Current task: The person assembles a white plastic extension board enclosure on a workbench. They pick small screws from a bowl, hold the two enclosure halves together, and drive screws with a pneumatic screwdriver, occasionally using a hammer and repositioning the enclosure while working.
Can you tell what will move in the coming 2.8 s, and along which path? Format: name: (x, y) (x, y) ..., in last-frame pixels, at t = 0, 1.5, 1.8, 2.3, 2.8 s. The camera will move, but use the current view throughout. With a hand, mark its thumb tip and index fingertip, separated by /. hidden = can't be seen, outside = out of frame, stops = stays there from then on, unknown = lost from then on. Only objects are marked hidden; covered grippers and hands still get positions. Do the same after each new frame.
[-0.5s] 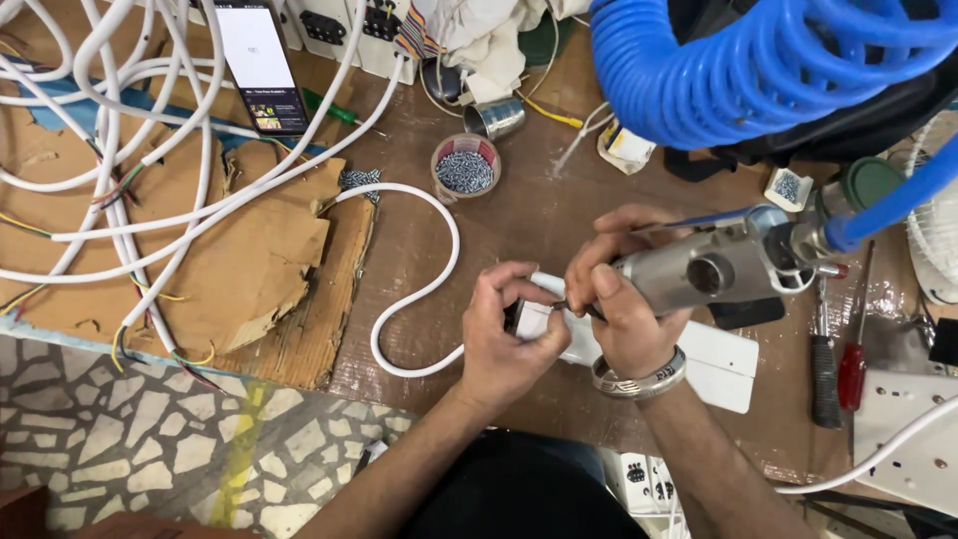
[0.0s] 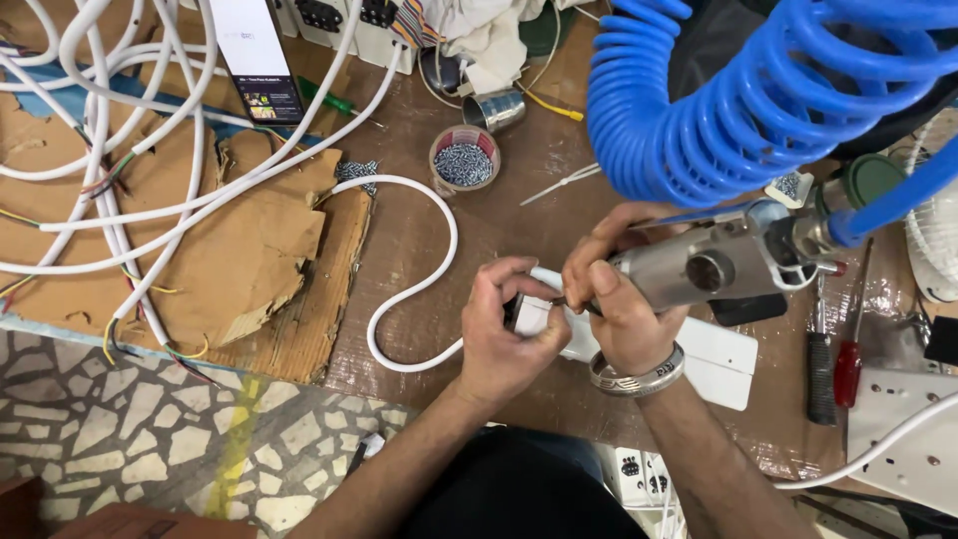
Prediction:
silver pneumatic screwdriver: (696, 266) (693, 252) (691, 261) (685, 259) (667, 272)
right hand: (594, 275)/(607, 229) (597, 264)/(611, 228) (591, 272)/(607, 242) (582, 272)/(604, 236) (563, 278)/(578, 252)

